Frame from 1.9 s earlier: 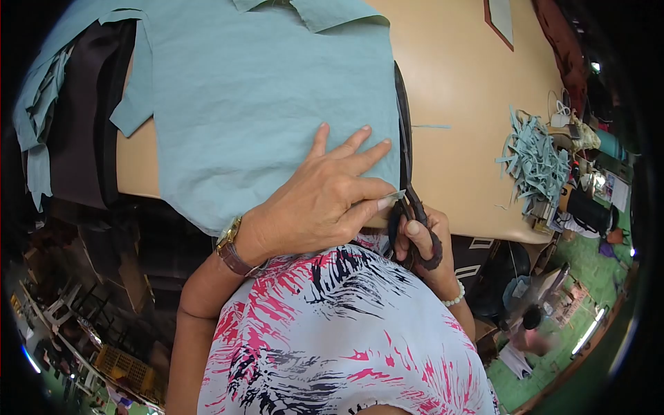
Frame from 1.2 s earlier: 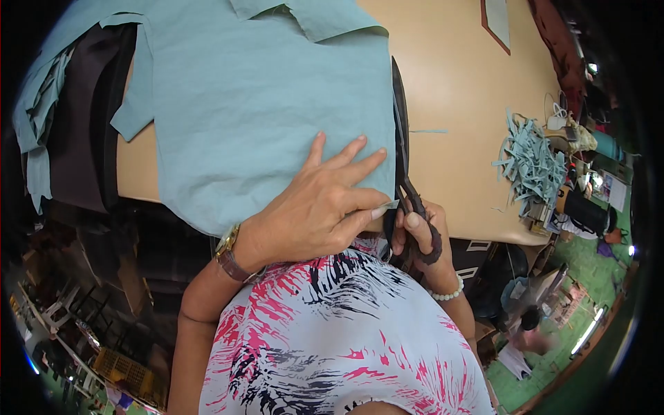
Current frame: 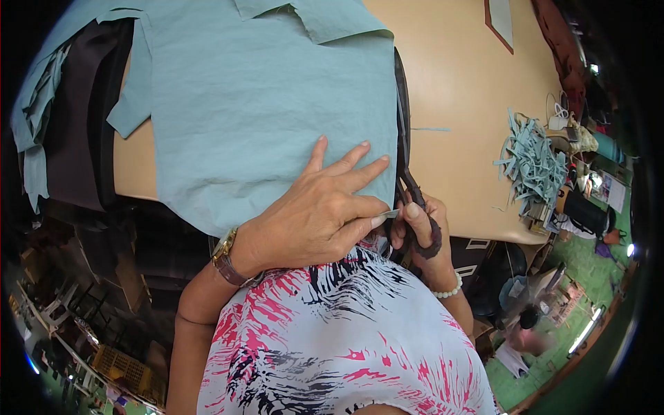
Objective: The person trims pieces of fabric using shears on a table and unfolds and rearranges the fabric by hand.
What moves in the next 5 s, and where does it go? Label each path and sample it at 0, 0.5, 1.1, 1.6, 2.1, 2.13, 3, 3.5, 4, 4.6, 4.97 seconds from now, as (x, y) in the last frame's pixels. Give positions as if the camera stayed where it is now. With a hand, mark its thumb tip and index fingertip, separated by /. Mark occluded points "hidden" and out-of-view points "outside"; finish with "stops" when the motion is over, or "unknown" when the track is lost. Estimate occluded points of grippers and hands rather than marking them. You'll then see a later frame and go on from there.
large black shears: (403, 168) (399, 175) (414, 172) (415, 155) (411, 141) (410, 140) (409, 124) (409, 108) (408, 113) (407, 81) (406, 77)
light blue fabric piece: (265, 114) (267, 109) (299, 78) (295, 87) (289, 83) (289, 84) (288, 81) hidden hidden (282, 84) (282, 84)
left hand: (366, 222)/(373, 213) (366, 221)/(370, 208) outside (373, 43)/outside (376, 45)/outside (376, 46)/outside (379, 50)/outside unknown
right hand: (405, 201)/(398, 216) (392, 202)/(386, 217) (412, 202)/(405, 224) (417, 194)/(408, 214) (413, 174)/(400, 197) (412, 174)/(399, 197) (413, 170)/(403, 186) (412, 142)/(405, 169) (406, 145)/(403, 169) (416, 116)/(412, 145) (414, 109)/(411, 142)

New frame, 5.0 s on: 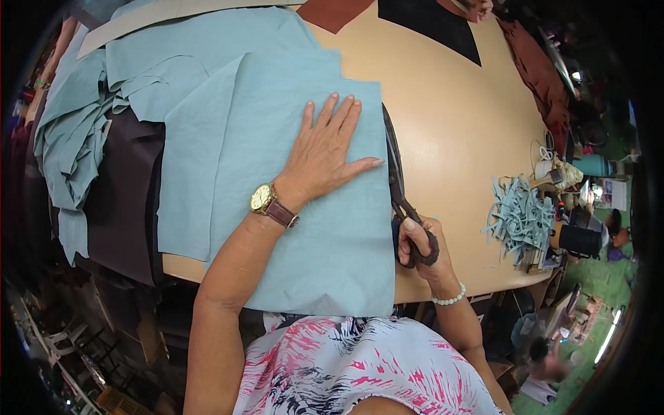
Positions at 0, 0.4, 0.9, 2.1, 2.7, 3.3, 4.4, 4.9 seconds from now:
large black shears: (396, 191) (397, 198) (397, 176) (397, 174) (396, 174) (396, 175) (395, 155) (432, 153)
right hand: (402, 218)/(403, 240) (396, 227)/(400, 242) (405, 198)/(404, 221) (405, 195)/(407, 219) (406, 192)/(405, 219) (402, 196)/(404, 219) (403, 173)/(406, 200) (426, 178)/(436, 198)

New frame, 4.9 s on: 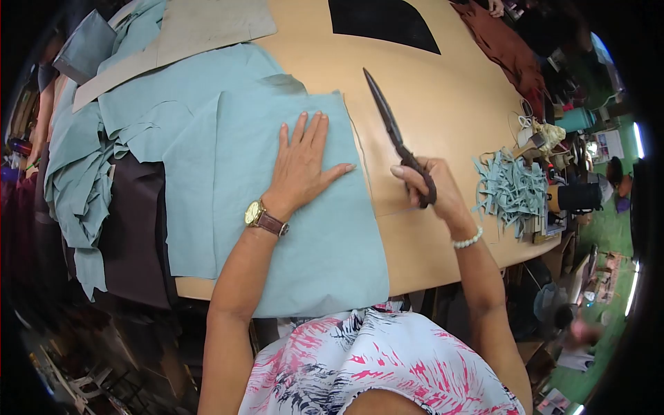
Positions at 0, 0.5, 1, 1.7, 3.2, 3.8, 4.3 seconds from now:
large black shears: (399, 145) (399, 96) stops
light blue fabric piece: hidden (298, 217) (297, 215) hidden (300, 205) (338, 203) (350, 220)
thin light blue fabric trimming: (356, 140) (356, 140) (384, 139) hidden hidden hidden hidden
right hand: (394, 168)/(409, 185) (386, 153)/(389, 135) (415, 139)/(409, 129) (521, 155)/(518, 150) (368, 189)/(369, 170) (418, 179)/(409, 172) (416, 172)/(405, 165)

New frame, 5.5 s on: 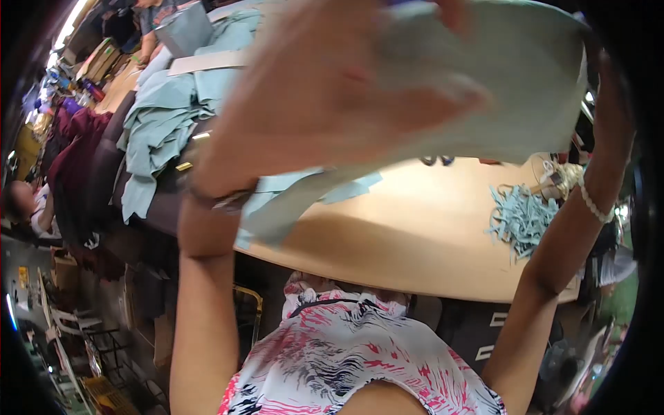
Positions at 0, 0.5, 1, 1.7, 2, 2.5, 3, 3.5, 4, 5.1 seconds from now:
light blue fabric piece: (488, 88) (289, 6) (261, 113) (244, 42) (259, 46) (255, 100) (261, 84) stops
light blue fabric piece: hidden hidden hidden hidden hidden (155, 103) (159, 107) (172, 36) (317, 39) (338, 124)
left hand: (436, 69)/(460, 33) (278, 20)/outside (223, 104)/(209, 98) (265, 55)/(267, 25) (219, 20)/(213, 3) (280, 91)/(263, 78) (181, 99)/(176, 89) outside (253, 52)/(254, 44) (133, 136)/(133, 135)

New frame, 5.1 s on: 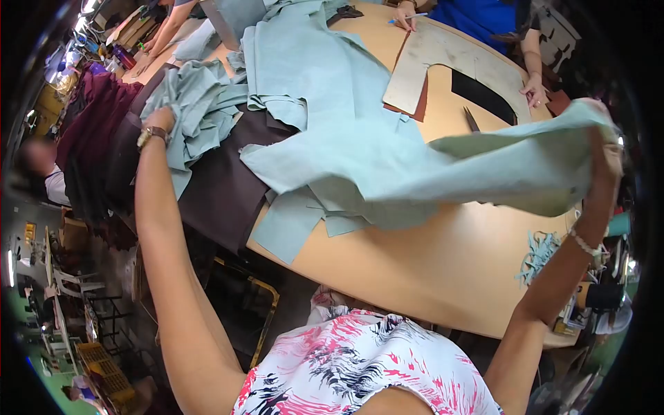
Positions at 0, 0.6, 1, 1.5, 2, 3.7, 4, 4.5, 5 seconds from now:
light blue fabric piece: (436, 171) (502, 229) (507, 216) (69, 190) (391, 194) (428, 114) (291, 9) (326, 172) (362, 173)
left hand: (165, 115)/(165, 114) (521, 203)/(542, 167) (387, 165)/(396, 155) (149, 208)/(144, 200) (426, 106)/(436, 82) unknown
right hand: (585, 121)/(578, 108) (564, 154)/(553, 143) (603, 164)/(605, 145) (283, 285)/(254, 226) (453, 222)/(453, 230) (536, 54)/(531, 58) unknown

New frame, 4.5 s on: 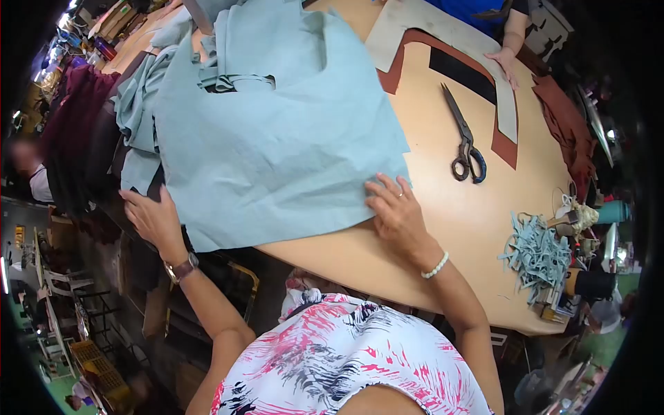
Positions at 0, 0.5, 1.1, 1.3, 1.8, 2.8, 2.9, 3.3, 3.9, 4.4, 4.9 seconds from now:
large black shears: (466, 136) (466, 136) (466, 136) (466, 136) (466, 136) (465, 134) (464, 133) (465, 136) (441, 242) (421, 254) (421, 252)
light blue fabric piece: (285, 145) (324, 143) (337, 125) (343, 122) (312, 151) (329, 174) (329, 174) (304, 163) (304, 153) (302, 164) (307, 168)
left hand: (160, 187)/(122, 188) (339, 54)/(323, 50) (327, 25)/(327, 21) outside (295, 52)/(298, 36) (346, 90)/(342, 65) (373, 171)/(372, 142) (380, 212)/(387, 195) (382, 208)/(388, 196) (388, 210)/(394, 196) (391, 211)/(395, 200)
right hand: (379, 211)/(372, 202) (371, 234)/(369, 218) (374, 234)/(375, 225) (369, 239)/(369, 228) (349, 252)/(351, 227) (459, 166)/(464, 153) (461, 168)/(468, 159) (465, 165)/(475, 159) (437, 269)/(446, 271) (418, 302)/(432, 297) (415, 293)/(429, 292)

